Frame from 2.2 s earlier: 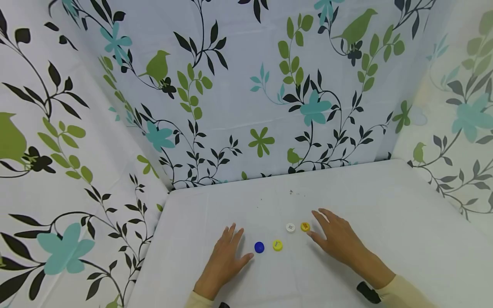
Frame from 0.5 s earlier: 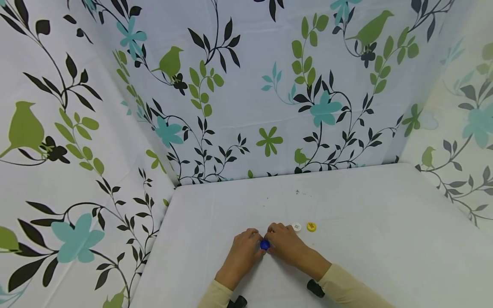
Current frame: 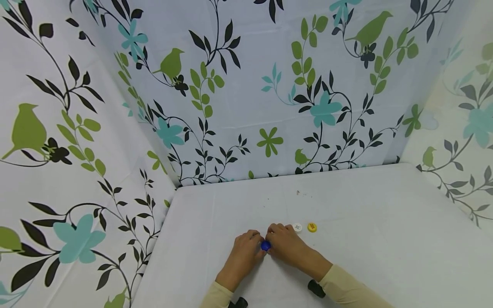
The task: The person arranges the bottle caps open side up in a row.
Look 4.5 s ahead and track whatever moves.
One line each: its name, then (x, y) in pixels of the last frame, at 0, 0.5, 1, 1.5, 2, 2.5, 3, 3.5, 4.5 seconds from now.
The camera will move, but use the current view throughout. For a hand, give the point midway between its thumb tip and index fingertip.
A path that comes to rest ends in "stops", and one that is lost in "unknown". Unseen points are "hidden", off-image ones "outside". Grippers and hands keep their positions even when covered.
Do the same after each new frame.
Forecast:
left hand: (261, 246) (258, 245) (259, 243) (258, 242) (259, 245) (258, 245) (260, 244) (274, 244) (278, 246)
right hand: (263, 247) (261, 245) (260, 243) (261, 240) (262, 243) (260, 244) (263, 241) (278, 240) (283, 245)

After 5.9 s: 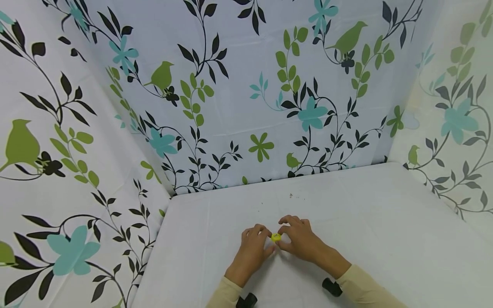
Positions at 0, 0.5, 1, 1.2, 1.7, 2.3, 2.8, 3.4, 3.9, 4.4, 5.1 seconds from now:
left hand: (269, 242) (271, 242) (271, 242) (272, 243) (273, 245) (272, 246) (272, 243) (273, 242) (274, 240) (282, 236) (283, 237)
right hand: (273, 241) (272, 243) (272, 239) (274, 241) (274, 243) (274, 244) (284, 227) (285, 231) stops

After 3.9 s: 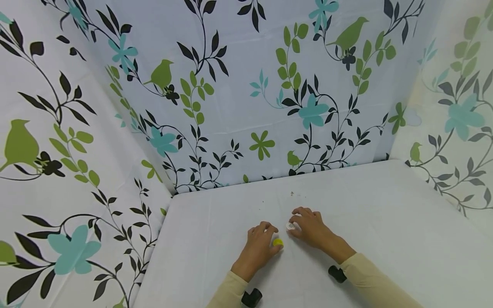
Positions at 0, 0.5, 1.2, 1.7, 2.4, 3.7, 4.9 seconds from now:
white bottle cap: (291, 227) (286, 228) (288, 234) (291, 237) (295, 238) (294, 238) hidden
left hand: (275, 239) (283, 234) (284, 235) (287, 237) (290, 238) (289, 236) (299, 231)
right hand: (285, 228) (283, 230) (285, 230) (289, 236) (291, 238) (301, 228) (299, 231)

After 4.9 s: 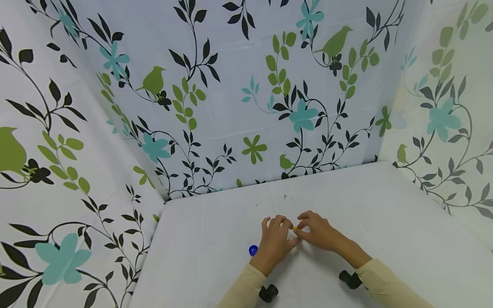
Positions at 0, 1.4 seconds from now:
orange-yellow bottle cap: (295, 229) (302, 237)
right hand: (291, 233) (300, 238)

